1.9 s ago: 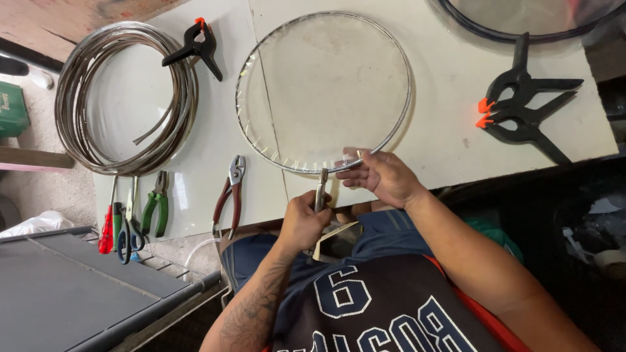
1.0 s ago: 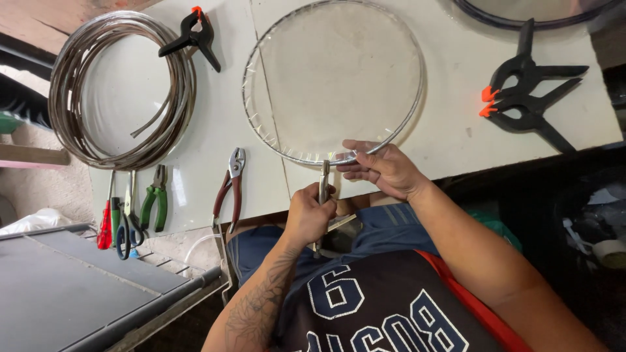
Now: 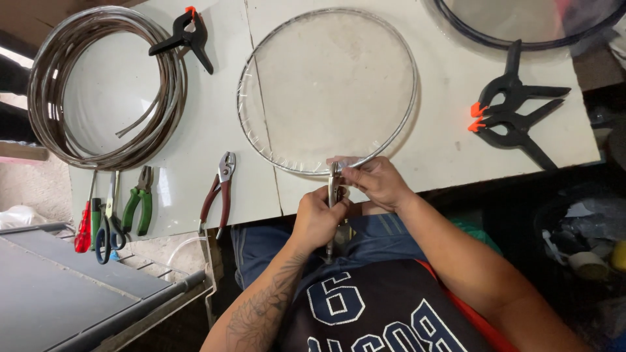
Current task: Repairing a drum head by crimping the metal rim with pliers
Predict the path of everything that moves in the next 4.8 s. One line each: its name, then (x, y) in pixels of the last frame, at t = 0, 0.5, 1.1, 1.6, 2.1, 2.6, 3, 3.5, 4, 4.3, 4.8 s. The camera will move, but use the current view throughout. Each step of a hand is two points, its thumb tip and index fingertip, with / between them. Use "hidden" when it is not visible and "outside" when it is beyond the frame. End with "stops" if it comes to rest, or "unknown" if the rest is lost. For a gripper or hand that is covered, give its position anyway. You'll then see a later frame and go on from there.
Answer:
clear drum head with silver rim: (328, 91) (326, 85) (331, 99) (339, 105) (339, 105) (336, 104) (334, 108) (349, 100) (351, 96) (349, 99) (352, 95)
silver locking pliers: (333, 197) (315, 210) (251, 227) (313, 227) (319, 218) (322, 216) (324, 217) (331, 208) (332, 204) (338, 202) (341, 203)
left hand: (346, 202)/(345, 200) (333, 214)/(339, 204) (244, 266)/(284, 212) (317, 266)/(329, 236) (324, 254)/(329, 233) (329, 246)/(332, 235) (328, 249)/(334, 228) (338, 239)/(340, 218) (337, 237)/(341, 219) (344, 235)/(348, 220) (346, 234)/(350, 215)
right hand: (333, 165)/(332, 171) (356, 155)/(338, 153) (385, 134)/(352, 143) (369, 157)/(349, 147) (368, 159)/(348, 150) (369, 157)/(349, 149) (370, 155)/(349, 147) (367, 156)/(349, 144) stops

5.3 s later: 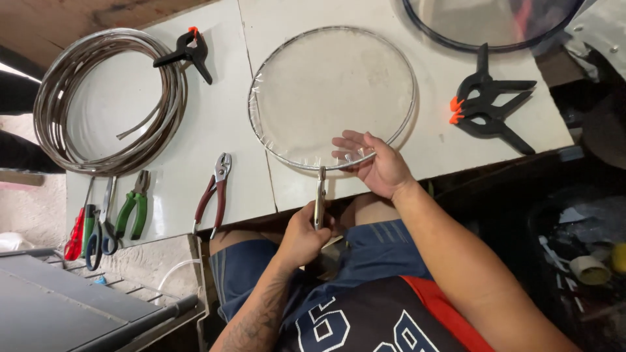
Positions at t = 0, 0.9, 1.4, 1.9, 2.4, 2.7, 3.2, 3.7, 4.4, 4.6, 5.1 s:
silver locking pliers: (320, 201) (335, 196) (338, 192) (341, 191) (339, 195) (333, 195) (337, 195) (328, 200) (334, 196) stops
left hand: (328, 230)/(332, 211) (342, 226)/(344, 206) (344, 222)/(348, 206) (346, 216)/(348, 203) (344, 218)/(347, 206) (339, 224)/(344, 209) (343, 222)/(345, 210) (336, 222)/(337, 213) (343, 222)/(345, 207) (343, 224)/(346, 208) (345, 219)/(346, 202)
right hand: (367, 134)/(344, 132) (363, 138)/(345, 133) (363, 136)/(345, 131) (360, 137)/(345, 132) (379, 125)/(347, 131) (366, 135)/(348, 131) (363, 136)/(351, 129) (376, 133)/(355, 128) (365, 141)/(347, 132) stops

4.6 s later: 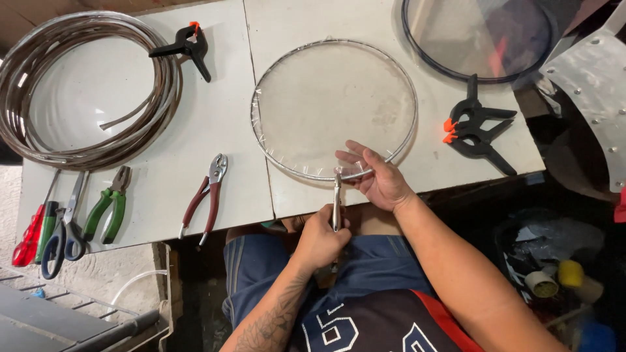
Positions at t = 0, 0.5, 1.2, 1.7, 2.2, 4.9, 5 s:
silver locking pliers: (336, 205) (340, 205) (345, 205) (341, 208) (328, 230) (249, 183) (249, 183)
left hand: (345, 233)/(345, 217) (346, 227)/(345, 212) (352, 223)/(351, 210) (349, 227)/(349, 214) (337, 240)/(333, 225) (241, 294)/(228, 276) (242, 290)/(230, 272)

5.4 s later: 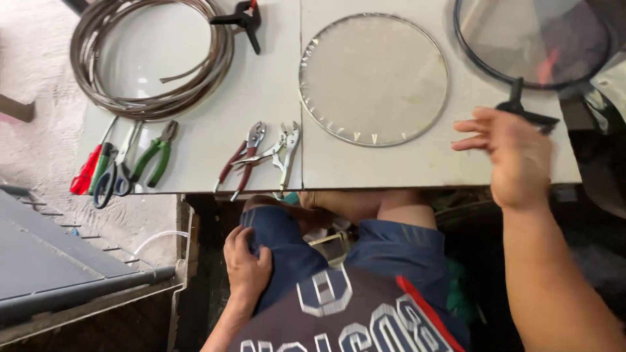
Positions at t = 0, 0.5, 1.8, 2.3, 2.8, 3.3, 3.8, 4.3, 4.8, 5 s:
clear drum head with silver rim: (374, 80) (374, 82) (360, 97) (358, 98) (356, 98) (357, 99) (360, 102) (360, 101) (364, 94) (363, 95)
silver locking pliers: (283, 152) (283, 152) (336, 206) (339, 206) (344, 206) (349, 205) (339, 208) (344, 209) (343, 205) (340, 203)
left hand: (259, 247)/(251, 230) (299, 196)/(261, 149) (340, 246)/(345, 212) (341, 242)/(346, 218) (347, 242)/(351, 217) (351, 240)/(355, 217) (340, 246)/(349, 225) (350, 249)/(351, 212) (348, 241)/(354, 216) (343, 238)/(348, 213)
right hand: (503, 140)/(475, 125) (416, 118)/(440, 116) (411, 123)/(417, 118) (410, 124)/(416, 118) (409, 124)/(415, 119) (409, 124)/(415, 120) (422, 120)/(414, 133) (425, 119)/(413, 133) (417, 122)/(404, 137) (414, 123)/(404, 137)

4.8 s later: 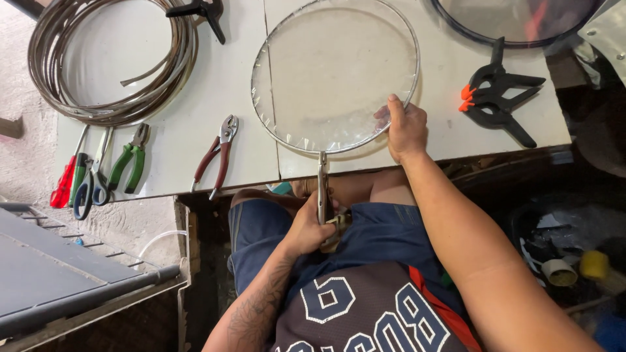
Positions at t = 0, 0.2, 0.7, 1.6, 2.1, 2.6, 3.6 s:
right hand: (390, 97)/(380, 114) (388, 98)/(380, 114) (381, 101)/(374, 116) (395, 93)/(385, 100) (389, 97)/(380, 99) (382, 109)/(389, 109) (377, 118)/(392, 116)

